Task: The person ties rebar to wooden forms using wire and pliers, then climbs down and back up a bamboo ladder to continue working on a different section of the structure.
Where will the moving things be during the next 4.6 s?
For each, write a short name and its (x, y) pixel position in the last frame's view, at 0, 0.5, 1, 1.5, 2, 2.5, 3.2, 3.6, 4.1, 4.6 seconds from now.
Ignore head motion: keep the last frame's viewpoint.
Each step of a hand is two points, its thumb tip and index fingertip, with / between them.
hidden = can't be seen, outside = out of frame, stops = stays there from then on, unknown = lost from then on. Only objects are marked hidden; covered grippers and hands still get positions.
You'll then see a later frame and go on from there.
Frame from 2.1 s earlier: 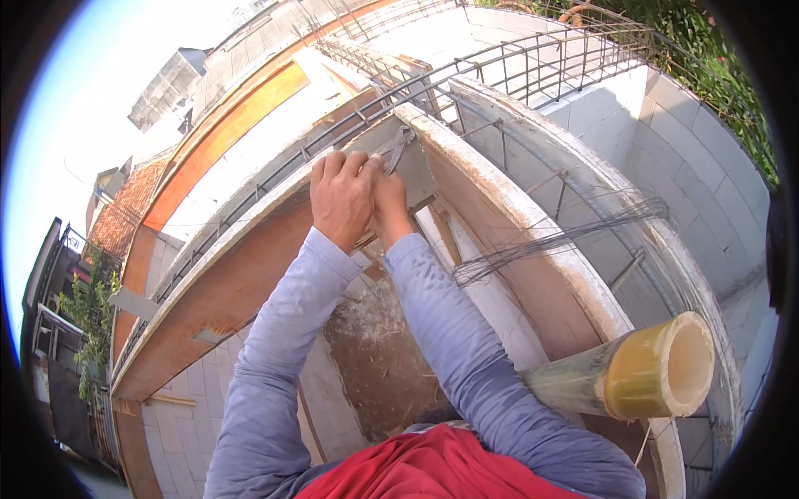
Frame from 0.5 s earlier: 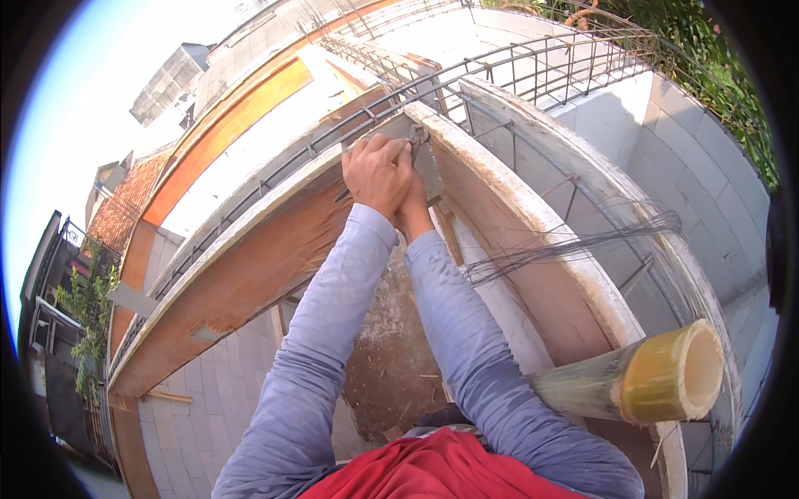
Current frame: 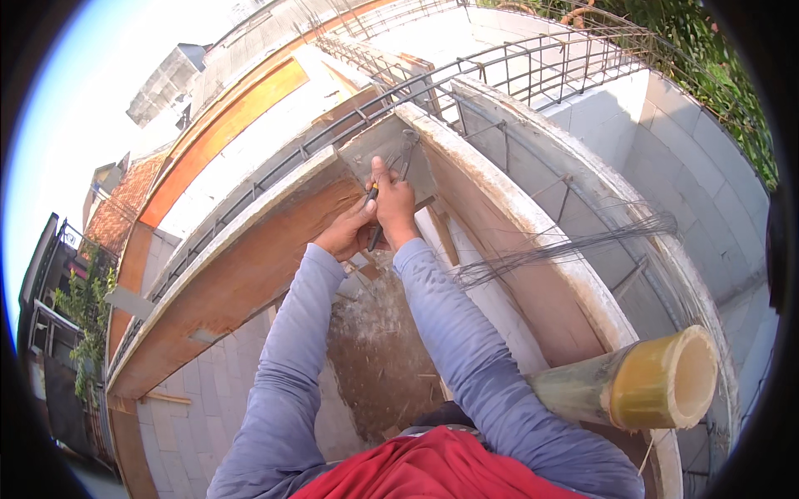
black steel pincer pliers: (386, 178) (374, 176) (382, 174) (389, 175) (391, 170) (376, 175) (376, 175) (383, 171) (391, 163) (402, 161)
left hand: (371, 201)/(385, 199) (374, 214)/(368, 221) (372, 225)/(367, 234) (382, 245)/(378, 240) (372, 240)/(362, 223) (354, 243)/(349, 242) (360, 242)/(355, 238) (370, 226)/(363, 224) (378, 217)/(361, 210) (382, 229)/(368, 217)
right hand: (377, 158)/(370, 186) (381, 176)/(385, 168) (365, 173)/(358, 184) (366, 168)/(376, 190) (377, 160)/(364, 184) (362, 158)/(351, 174) (359, 153)/(357, 177) (357, 163)/(366, 171) (367, 152)/(368, 178) (380, 153)/(382, 173)

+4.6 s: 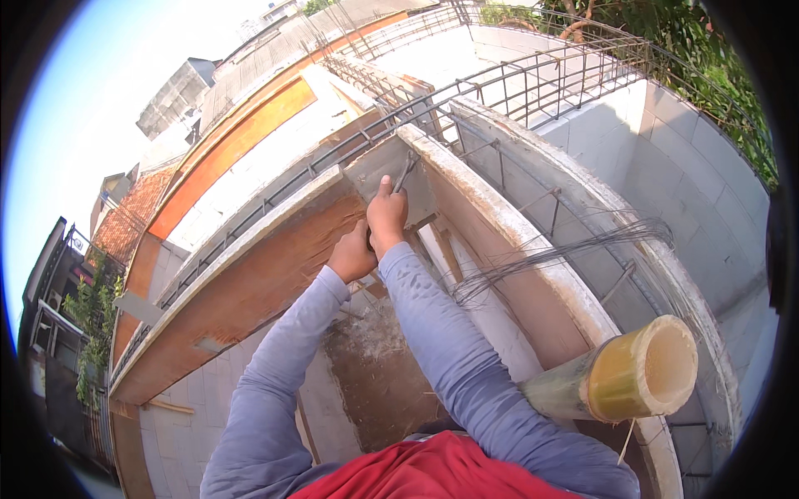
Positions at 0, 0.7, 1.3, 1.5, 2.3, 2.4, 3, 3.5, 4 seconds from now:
black steel pincer pliers: (399, 183) (378, 201) (321, 266) (315, 333) (221, 452) (167, 453) outside (583, 189) (498, 115)
bundle of thin tie wire: (562, 251) (562, 251) (562, 251) (562, 251) (562, 251) (562, 251) (562, 251) (562, 251) (467, 151)
left hand: (382, 248)/(369, 237) (366, 254)/(359, 240) (281, 330)/(295, 327) (183, 310)/(206, 315) (263, 244)/(288, 225) (265, 198)/(293, 181) (493, 115)/(490, 113) (497, 167)/(482, 136) (468, 177)/(460, 150)
right hand: (379, 176)/(381, 195) (344, 197)/(373, 205) (309, 277)/(331, 256) (302, 356)/(310, 332) (223, 493)/(226, 429) outside/(181, 409) outside (601, 213)/(589, 185) (512, 139)/(506, 108)

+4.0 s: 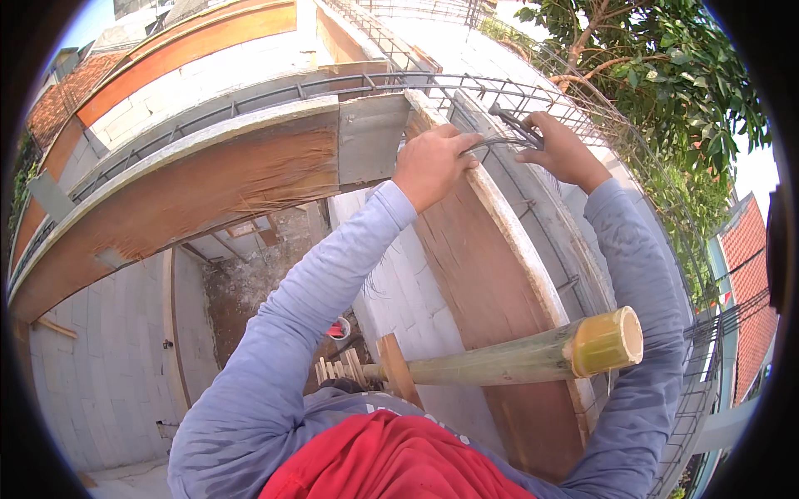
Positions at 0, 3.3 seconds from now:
right hand: (520, 150)/(527, 125) (527, 473)/(543, 479)

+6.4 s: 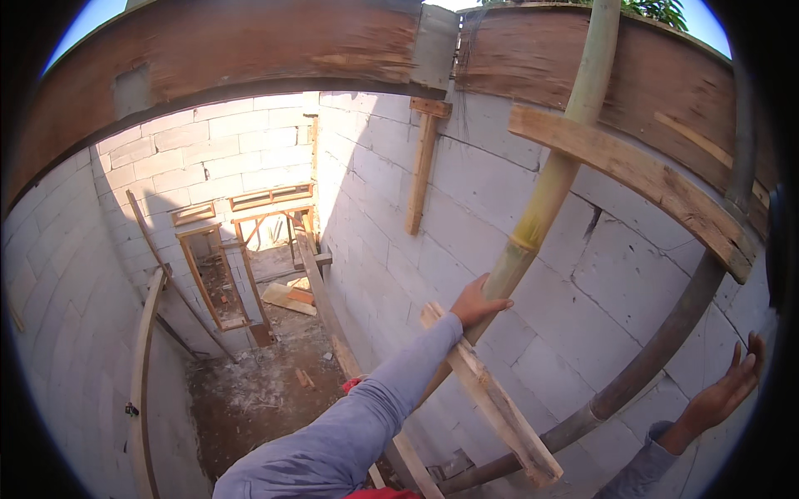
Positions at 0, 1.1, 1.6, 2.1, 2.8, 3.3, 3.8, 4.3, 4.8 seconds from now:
bamboo ladder with wooden rungs: (493, 397) (355, 464) (303, 470) (297, 434) (258, 387) (274, 423) (291, 417) (250, 378) (267, 329)
left hand: (508, 303)/(500, 281) (351, 261)/(374, 269) (243, 208)/(270, 219) unknown
right hand: (720, 372)/(736, 350) (449, 479)/(493, 454) (502, 401)/(508, 366) (432, 246)/(422, 238) (404, 370)/(410, 342) (344, 398)/(343, 391) (348, 386)/(348, 384) (331, 392)/(339, 381) (337, 358)/(344, 351)

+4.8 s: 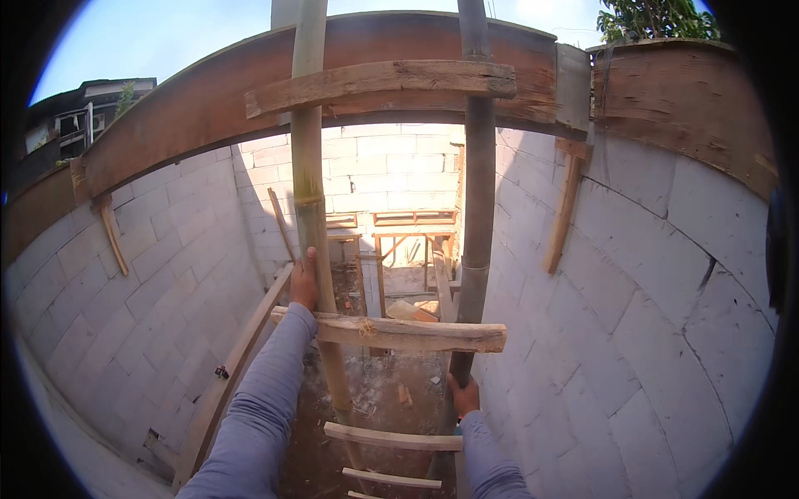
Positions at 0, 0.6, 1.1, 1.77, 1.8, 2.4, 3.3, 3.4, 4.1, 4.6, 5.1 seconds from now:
bamboo ladder with wooden rungs: (390, 334) (392, 313) (391, 310) (389, 317) (390, 316) (396, 414) (387, 408) (387, 407) (387, 304) stops
left hand: (309, 250)/(315, 254) (316, 253)/(312, 257) (308, 299)/(299, 295) (345, 374)/(332, 364) (344, 375)/(332, 365) (345, 372)/(335, 367) (358, 375)/(343, 364) (359, 373)/(344, 363) (275, 251)/(257, 236) (335, 163)/(325, 161) (331, 166)/(320, 166)
right hand: (447, 377)/(456, 373) (438, 355)/(459, 356) (436, 364)/(458, 361) (438, 369)/(457, 364) (436, 368)/(456, 363) (436, 372)/(459, 361) (442, 370)/(462, 362) (442, 369)/(462, 362) (443, 372)/(466, 364) (464, 369)/(479, 351) (447, 47)/(471, 55)

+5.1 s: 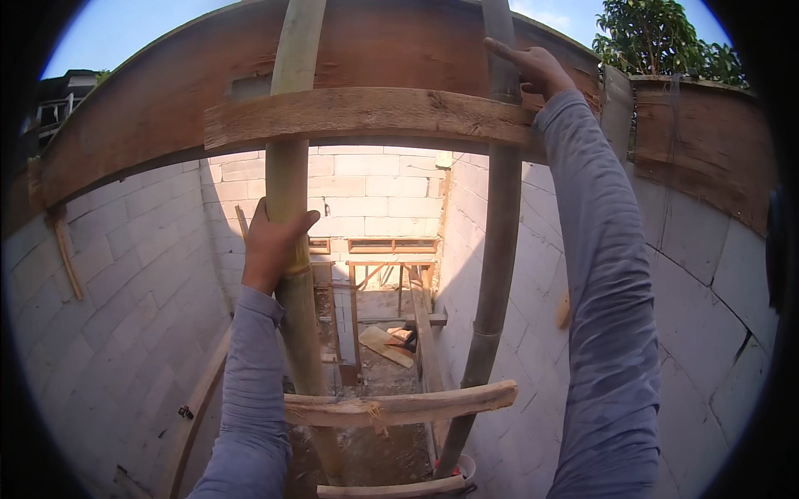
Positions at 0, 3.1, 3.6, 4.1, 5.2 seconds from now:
right hand: (491, 54)/(515, 69) (469, 58)/(481, 73) (463, 74)/(477, 86) (462, 79)/(475, 97) (467, 79)/(472, 90)

